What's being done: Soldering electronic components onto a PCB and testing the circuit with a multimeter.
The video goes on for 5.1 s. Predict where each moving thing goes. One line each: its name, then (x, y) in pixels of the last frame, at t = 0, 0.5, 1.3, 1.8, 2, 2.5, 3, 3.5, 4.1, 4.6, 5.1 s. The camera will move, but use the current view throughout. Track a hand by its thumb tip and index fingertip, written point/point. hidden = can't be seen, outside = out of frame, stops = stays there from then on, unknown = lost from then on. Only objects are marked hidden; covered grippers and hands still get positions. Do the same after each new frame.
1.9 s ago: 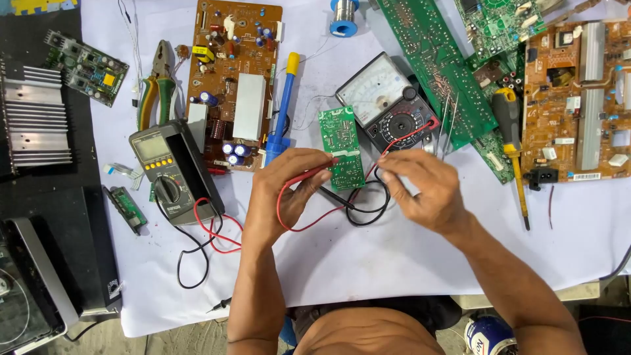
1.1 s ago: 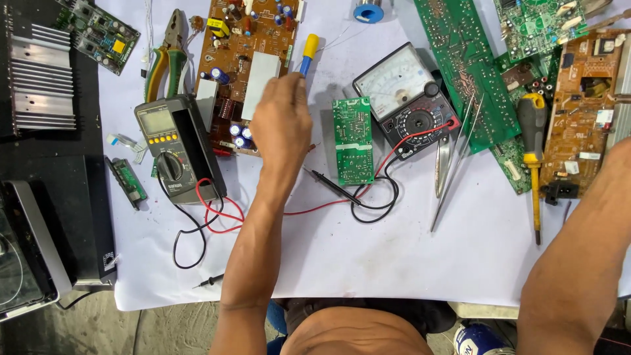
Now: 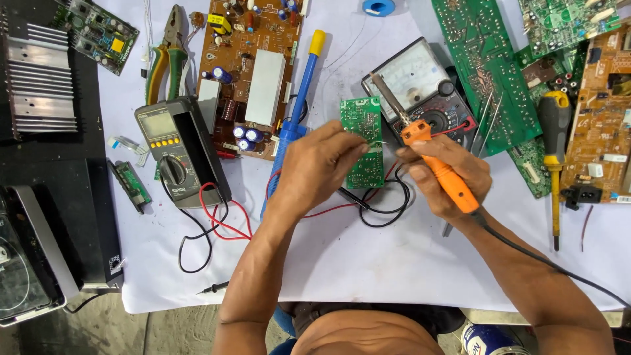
orange soldering iron: (432, 158) (445, 181) (444, 186) (439, 182) (439, 181) (439, 178) (436, 175) (442, 179) (440, 177) stops
thin solder wire: (380, 144) (353, 140) (355, 139) (355, 137) (353, 134) (352, 131) (351, 128) (355, 132) (354, 128) stops
left hand: (364, 147)/(365, 143) (346, 143)/(338, 147) (346, 140)/(338, 146) (346, 139)/(338, 145) (345, 138)/(336, 144) (343, 136)/(335, 143) (344, 134)/(337, 139) (348, 136)/(339, 141) (348, 133)/(339, 140) stops
right hand: (403, 165)/(407, 145) (436, 178)/(441, 184) (434, 182)/(431, 176) (431, 180)/(425, 172) (431, 180)/(426, 172) (432, 177)/(428, 168) (428, 172)/(424, 165) (435, 177)/(436, 175) (432, 175)/(430, 168) stops

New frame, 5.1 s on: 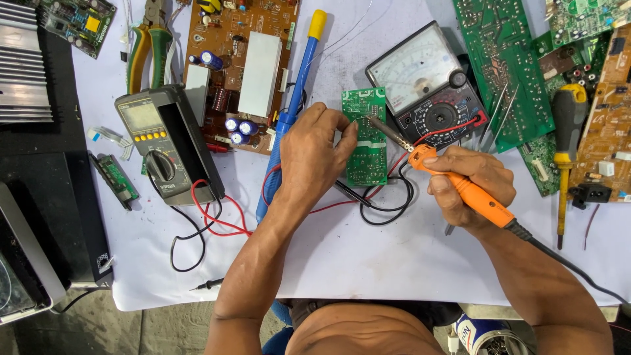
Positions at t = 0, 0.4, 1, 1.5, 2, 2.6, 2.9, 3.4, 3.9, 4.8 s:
orange soldering iron: (448, 176) (457, 180) (461, 181) (457, 177) (450, 177) (419, 176) (437, 165) (453, 190) (453, 191) (448, 191)
thin solder wire: (361, 120) (367, 125) (370, 126) (369, 120) (366, 123) (391, 174) (395, 176) (360, 134) (363, 139) (358, 141)
left hand: (352, 125)/(344, 131) (357, 129)/(347, 135) (361, 129)/(350, 137) (360, 125)/(350, 131) (360, 127)/(348, 132) (390, 172)/(385, 169) (390, 176)/(392, 164) (352, 133)/(346, 137) (355, 141)/(350, 143) (350, 144)/(345, 145)
right hand: (439, 175)/(435, 167) (451, 176)/(447, 167) (451, 178)/(447, 168) (449, 174)/(446, 163) (443, 178)/(438, 165) (394, 178)/(394, 171) (412, 167)/(420, 158) (442, 182)/(437, 181) (443, 183)/(437, 183) (439, 185)/(434, 186)

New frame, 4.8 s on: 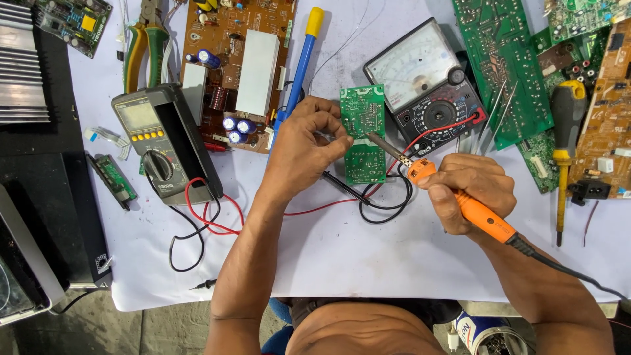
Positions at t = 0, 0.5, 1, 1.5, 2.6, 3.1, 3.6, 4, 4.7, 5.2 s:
orange soldering iron: (447, 189) (444, 191) (438, 189) (434, 188) (431, 181) (439, 187) (437, 187) (434, 185) (441, 188) (440, 188)
thin solder wire: (357, 139) (353, 139) (351, 138) (346, 135) (348, 124) (356, 126) (355, 129) (356, 127) (360, 131) (363, 132)
left hand: (349, 142)/(343, 144) (343, 142)/(338, 142) (339, 140)/(336, 140) (337, 138)/(334, 139) (340, 128)/(337, 130) (347, 129)/(342, 130) (346, 132)/(342, 133) (348, 131)/(343, 133) (352, 135)/(348, 135) (355, 135)/(352, 135)
right hand: (437, 183)/(433, 184) (434, 188)/(426, 185) (424, 188)/(416, 184) (420, 190)/(412, 181) (413, 189)/(408, 178) (423, 189)/(417, 181) (422, 187)/(417, 182) (417, 187)/(412, 180) (424, 188)/(420, 183) (421, 190)/(416, 184)

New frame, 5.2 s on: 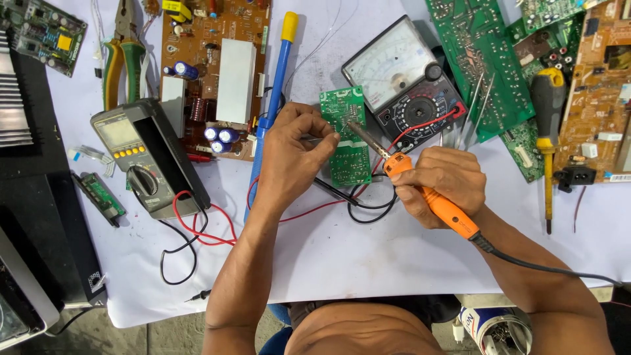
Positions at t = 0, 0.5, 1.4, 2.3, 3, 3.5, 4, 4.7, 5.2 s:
orange soldering iron: (420, 183) (428, 185) (425, 184) (423, 183) (420, 186) (423, 187) (417, 184) (420, 188) (407, 167)
thin solder wire: (342, 133) (344, 128) (342, 125) (344, 123) (340, 126) (340, 130) (340, 128) (339, 128) (359, 149)
left hand: (334, 137)/(331, 137) (334, 131)/(333, 133) (332, 130)/(329, 131) (335, 128)/(332, 129) (331, 131)/(328, 132) (331, 135)/(328, 136) (331, 132)/(327, 134) (331, 133)/(327, 135) (352, 148)/(348, 149)
right hand: (401, 187)/(397, 182) (404, 185)/(399, 180) (404, 182)/(400, 175) (398, 184)/(396, 176) (395, 190)/(393, 182) (397, 190)/(393, 181) (390, 191)/(389, 181) (393, 192)/(391, 182) (382, 179)/(384, 165)

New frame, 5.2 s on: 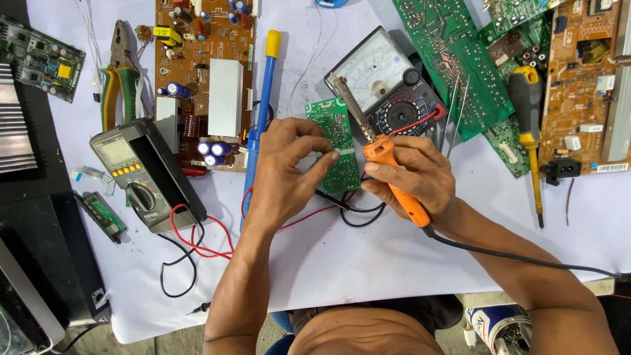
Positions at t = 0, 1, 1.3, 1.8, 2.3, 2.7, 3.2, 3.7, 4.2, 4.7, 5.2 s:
orange soldering iron: (388, 169) (405, 192) (399, 191) (402, 188) (394, 196) (397, 194) (401, 195) (402, 192) (395, 191) (401, 193) (400, 193)
thin solder wire: (342, 154) (321, 134) (321, 130) (323, 131) (319, 135) stops
left hand: (336, 153)/(332, 154) (310, 136)/(309, 139) (309, 132)/(308, 137) (312, 133)/(309, 137) (310, 135)/(308, 140) (309, 138)/(307, 143) (310, 141)/(307, 144) (315, 139)/(312, 142) (314, 136)/(313, 139) stops
right hand: (366, 182)/(366, 167) (381, 191)/(381, 187) (375, 191)/(374, 186) (379, 187)/(377, 183) (372, 197)/(369, 191) (377, 196)/(373, 189) (380, 196)/(376, 190) (383, 191)/(382, 189) (373, 192)/(369, 186) (380, 194)/(376, 189) (380, 194)/(378, 189)

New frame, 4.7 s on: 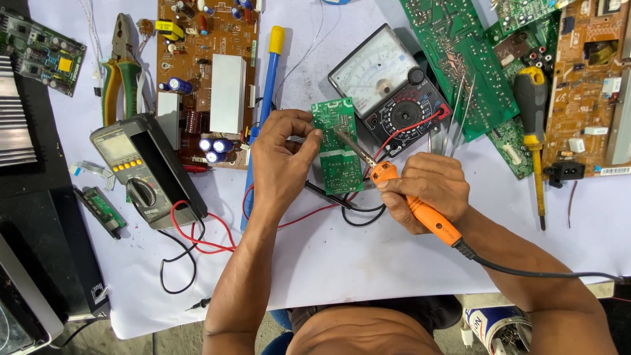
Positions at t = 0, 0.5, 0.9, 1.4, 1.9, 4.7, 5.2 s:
thin solder wire: (326, 131) (324, 133) (323, 136) (319, 138) (328, 132) (305, 145) (304, 70)
right hand: (385, 193)/(381, 188) (385, 193)/(383, 188) (384, 195)/(380, 190) (380, 195)/(377, 190) (384, 191)/(381, 186) outside outside

